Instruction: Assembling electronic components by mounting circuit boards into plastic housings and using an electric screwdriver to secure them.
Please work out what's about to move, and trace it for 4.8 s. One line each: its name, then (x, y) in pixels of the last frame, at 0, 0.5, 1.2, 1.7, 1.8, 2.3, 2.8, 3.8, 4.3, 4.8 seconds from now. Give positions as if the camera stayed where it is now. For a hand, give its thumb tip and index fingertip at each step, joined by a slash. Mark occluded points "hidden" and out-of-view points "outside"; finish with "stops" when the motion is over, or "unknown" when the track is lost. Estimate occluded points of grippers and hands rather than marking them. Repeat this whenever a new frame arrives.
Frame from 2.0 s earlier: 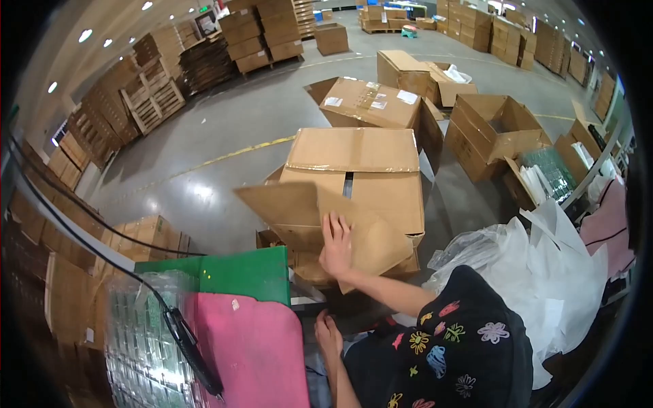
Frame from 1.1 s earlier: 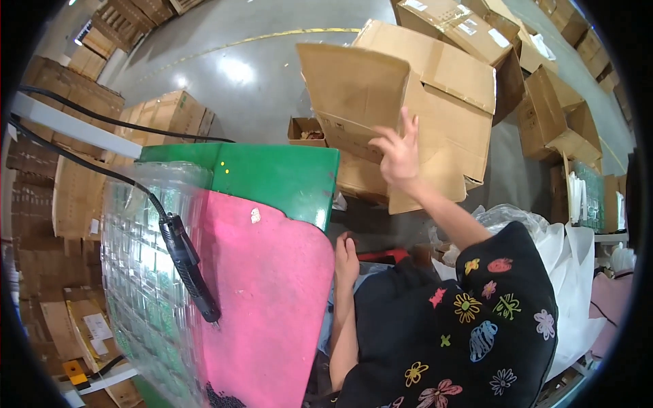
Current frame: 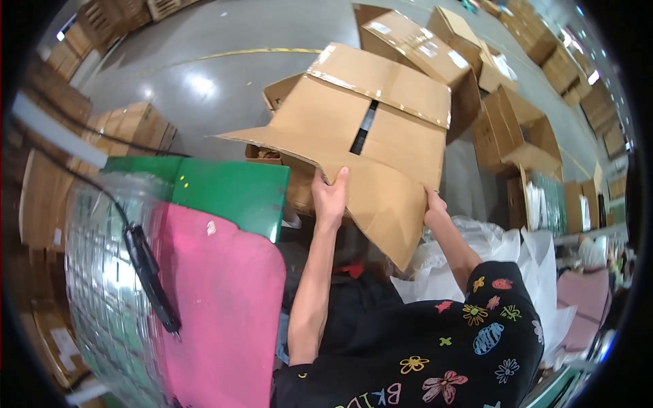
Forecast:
folded cardboard sheet: (357, 189) (373, 178) hidden hidden hidden hidden hidden hidden hidden hidden
large cardboard box: (367, 122) (367, 122) (371, 147) (380, 172) (369, 173) (368, 146) (375, 144) (298, 217) stops
black plastic housing: hidden hidden hidden hidden hidden (339, 191) (339, 191) (369, 203) (371, 162) (317, 112)
left hand: (345, 169)/(336, 157) (354, 197)/(353, 206) (283, 256)/(286, 249) (298, 251)/(300, 245) (288, 254)/(290, 249) (271, 264)/(273, 260) (275, 259)/(278, 253) outside unknown
right hand: (425, 184)/(426, 196) (438, 156)/(450, 158) (370, 177)/(373, 167) (357, 178)/(365, 172) (350, 176)/(355, 175) (261, 135)/(257, 113) (376, 181)/(381, 177) (373, 189)/(379, 170) (384, 145)/(383, 138) (342, 52)/(338, 47)

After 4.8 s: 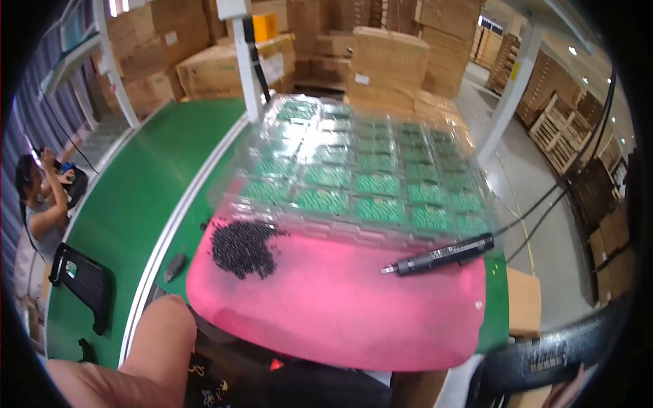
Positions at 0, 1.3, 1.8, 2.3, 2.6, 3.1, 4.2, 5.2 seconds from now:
black plastic housing: (546, 362) (376, 326) (380, 330) stops
green circuit board: hidden (334, 120) (314, 122) (375, 274) (397, 292) (377, 321) (372, 319) (372, 319)
black electric screwdriver: (442, 256) (442, 256) (442, 256) (442, 256) (442, 256) (442, 256) (451, 268) (458, 295)
left hand: (243, 298)/(214, 256) (344, 292)/(341, 284) (336, 244)/(314, 201) (350, 289)/(371, 261) (353, 304)/(370, 258) (341, 335)/(350, 305) (292, 258)/(290, 246) (342, 288)/(350, 279)
right hand: (573, 359)/(572, 354) (334, 130)/(339, 120) (343, 150)/(340, 121) (407, 292)/(417, 245) (414, 319)/(436, 282) (399, 341)/(407, 309) (487, 272)/(497, 247) (547, 290)/(509, 262)

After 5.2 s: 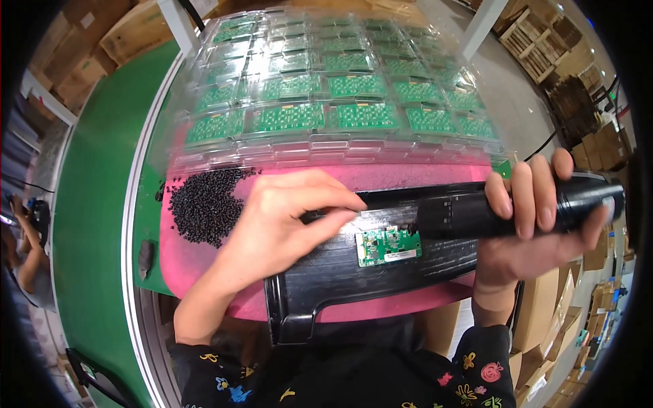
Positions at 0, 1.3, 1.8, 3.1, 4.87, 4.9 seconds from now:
black electric screwdriver: (515, 209) (545, 246) (513, 204) (548, 249) (433, 225) (431, 223)
left hand: (344, 214)/(352, 199) (359, 238)/(366, 226) (353, 237)/(360, 227) (357, 226)/(370, 213) (353, 229)/(361, 213) (353, 230)/(361, 213)
right hand: (607, 208)/(570, 166) (568, 327)/(541, 248) (562, 208)/(510, 183) (589, 294)/(556, 244) (494, 234)/(442, 193) (490, 230)/(440, 191)

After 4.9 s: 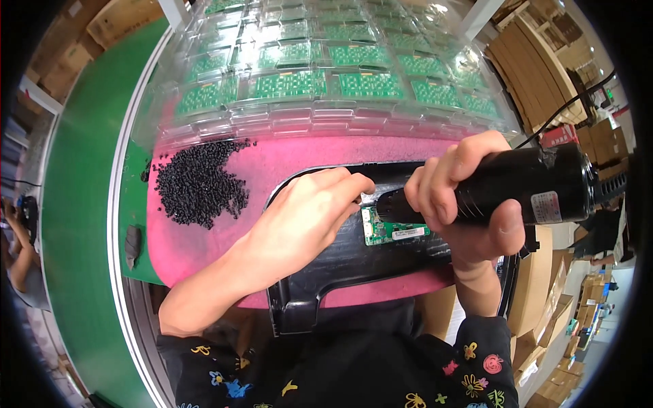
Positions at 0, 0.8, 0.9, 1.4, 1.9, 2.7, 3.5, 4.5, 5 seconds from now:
black electric screwdriver: (488, 189) (510, 219) (510, 225) (510, 240) (488, 237) (489, 178) (506, 201) (513, 240) (522, 217)
left hand: (357, 206)/(366, 188) (369, 218)/(381, 191) (373, 219)/(386, 193) (371, 221)/(389, 196) (354, 203)/(378, 187) (353, 200)/(383, 176) (369, 221)/(414, 190) (379, 234)/(407, 219) (320, 184)/(294, 154)
right hand: (527, 203)/(462, 161) (589, 275)/(536, 198) (593, 291)/(552, 207) (573, 322)/(538, 223) (509, 309)/(459, 227) (534, 183)/(461, 154) (604, 229)/(553, 177) (595, 290)/(567, 222) (569, 235)/(524, 194)

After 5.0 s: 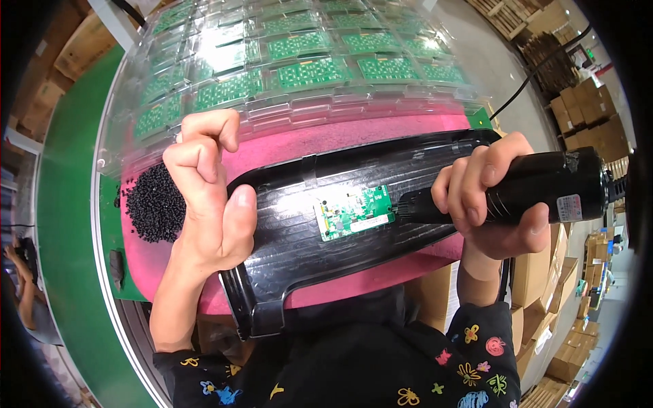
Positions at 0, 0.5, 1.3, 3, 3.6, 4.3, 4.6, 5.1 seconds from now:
black plastic housing: (357, 216) (358, 215) (353, 219) hidden hidden (81, 338) stops
black plastic housing: hidden hidden hidden (495, 266) (549, 232) (406, 246) (399, 226) (403, 228)
green circuit board: hidden hidden hidden hidden hidden (176, 4) (176, 4) outside
black electric screwdriver: (502, 192) (496, 197) (489, 172) (436, 116) stops
left hand: (254, 188)/(218, 164) (267, 170)/(275, 153) (281, 185)/(283, 166) (45, 189)/(48, 182) (79, 170)/(68, 163) (319, 211)/(315, 195) (309, 197)/(308, 159) (322, 197)/(311, 172)
right hand: (556, 215)/(493, 167) (545, 240)/(490, 171) (537, 157)/(475, 141) (505, 247)/(517, 246) (554, 256)/(555, 265) (386, 195)/(428, 162) (192, 23)/(179, 1) outside

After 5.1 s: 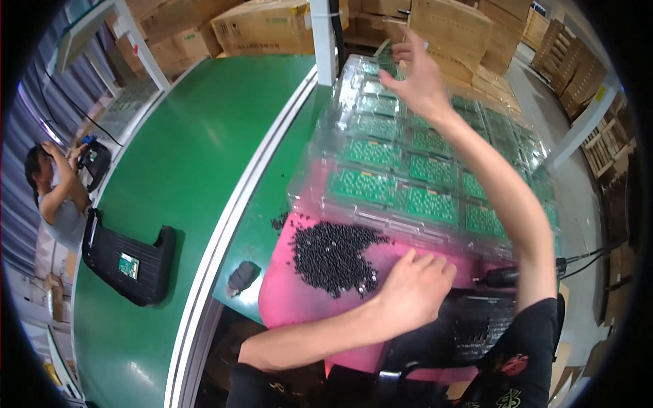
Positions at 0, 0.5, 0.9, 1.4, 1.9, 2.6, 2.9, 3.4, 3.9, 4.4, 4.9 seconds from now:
black plastic housing: (464, 331) (449, 320) stops
green circuit board: (387, 59) (523, 293) (466, 321) (458, 317) stops
black electric screwdriver: (515, 274) (515, 274) (515, 274) (515, 274) (515, 274) (519, 240) (532, 272) (529, 316) (529, 325) (524, 337) (542, 313)
left hand: (437, 295)/(441, 278) (471, 311)/(497, 263) (429, 330)/(443, 298) (422, 328)/(440, 300) (424, 328)/(441, 298) (442, 308)/(442, 300) (448, 297)/(460, 275) (450, 330)/(453, 325) (448, 299)/(457, 295) (445, 315)/(451, 307) (437, 299)/(434, 296)
right hand: (385, 73)/(404, 30) (523, 316)/(561, 247) (475, 337)/(490, 308) (467, 333)/(481, 306) (470, 331)/(488, 301) (519, 237)/(517, 218) (566, 259)/(553, 238) (567, 316)/(554, 294) (552, 341)/(547, 309) (545, 371)/(557, 333) (549, 320)/(544, 293)

